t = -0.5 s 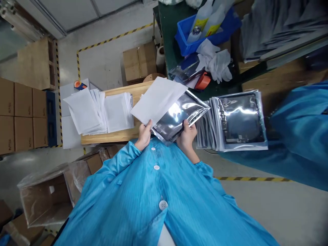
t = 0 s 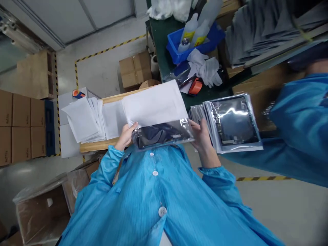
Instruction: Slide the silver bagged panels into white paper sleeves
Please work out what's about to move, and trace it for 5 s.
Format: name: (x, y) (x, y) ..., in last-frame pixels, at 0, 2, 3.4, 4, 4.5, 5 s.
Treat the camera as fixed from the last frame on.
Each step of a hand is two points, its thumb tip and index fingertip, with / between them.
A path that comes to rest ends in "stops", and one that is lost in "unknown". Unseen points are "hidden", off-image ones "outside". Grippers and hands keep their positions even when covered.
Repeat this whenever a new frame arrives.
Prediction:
white paper sleeve: (155, 105) (122, 116) (116, 119) stops
silver bagged panel: hidden (157, 118) (162, 118) (161, 116) (170, 116) (164, 119)
left hand: (139, 121)/(139, 123) (132, 130)/(133, 127) (144, 128)/(142, 128) (149, 126)/(148, 130) (145, 123)/(144, 123) (149, 123)/(146, 123)
right hand: (200, 117)/(182, 120) (166, 115)/(169, 112) (172, 120)/(174, 118) (168, 123)/(172, 123) (178, 120)/(180, 120) (172, 123)/(175, 118)

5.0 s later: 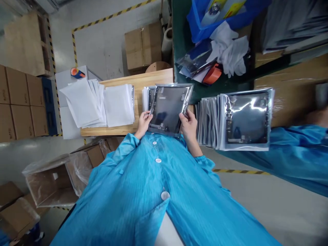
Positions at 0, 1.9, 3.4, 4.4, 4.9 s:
silver bagged panel: (170, 109) (208, 109) (188, 105) (184, 103) (185, 104)
white paper sleeve: hidden (158, 103) (157, 104) (157, 103) (163, 96)
left hand: (153, 113)/(150, 112) (163, 121)/(161, 116) (165, 128)/(163, 128) (164, 126)/(165, 127) (165, 123)/(160, 124)
right hand: (179, 115)/(182, 109) (210, 124)/(213, 124) (196, 114)/(199, 114) (193, 112)/(196, 112) (188, 116)/(189, 114)

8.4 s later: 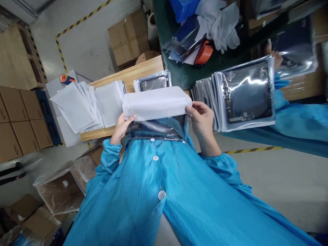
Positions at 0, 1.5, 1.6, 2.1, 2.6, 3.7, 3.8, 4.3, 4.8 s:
silver bagged panel: (156, 124) (157, 123) (158, 123) (168, 103) (186, 99) (182, 102) (182, 102) (180, 101) (186, 97)
white paper sleeve: (156, 104) (155, 104) (157, 106) (154, 91) (162, 91) (157, 99) (157, 99) (154, 92) (157, 95)
left hand: (136, 115)/(133, 112) (136, 116)/(134, 112) (134, 114)/(134, 114) (142, 113)/(141, 113) (123, 114)/(121, 113) (121, 111)/(121, 111) (120, 110)/(120, 109) (156, 107)/(158, 104) (163, 92)/(158, 80)
right hand: (186, 106)/(188, 104) (187, 98)/(186, 97) (188, 102)/(186, 101) (175, 118)/(175, 115) (189, 110)/(194, 109) (187, 112)/(192, 111) (187, 112)/(192, 111) (183, 109)/(189, 109) (188, 108)/(192, 106)

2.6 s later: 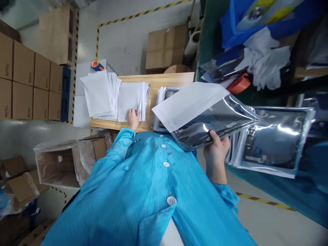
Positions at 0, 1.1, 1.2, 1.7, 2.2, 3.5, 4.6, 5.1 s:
silver bagged panel: (210, 119) (204, 120) (205, 120) (203, 119) (212, 117) (223, 119) (225, 95) (224, 93)
white paper sleeve: (188, 104) (179, 109) (179, 109) (179, 102) (184, 106) (176, 117) (211, 63) (217, 60)
left hand: (138, 112)/(137, 110) (138, 109)/(138, 109) (138, 108)/(138, 107) (175, 117)/(178, 115) (192, 105)/(190, 92) (196, 99)/(190, 102) (179, 118)/(174, 111) (176, 106)/(169, 102)
right hand: (209, 131)/(215, 131) (207, 132)/(212, 132) (207, 132)/(211, 132) (204, 128)/(208, 129) (210, 129)/(214, 128) (215, 127)/(221, 127) (219, 102)/(222, 96) (216, 102)/(218, 97)

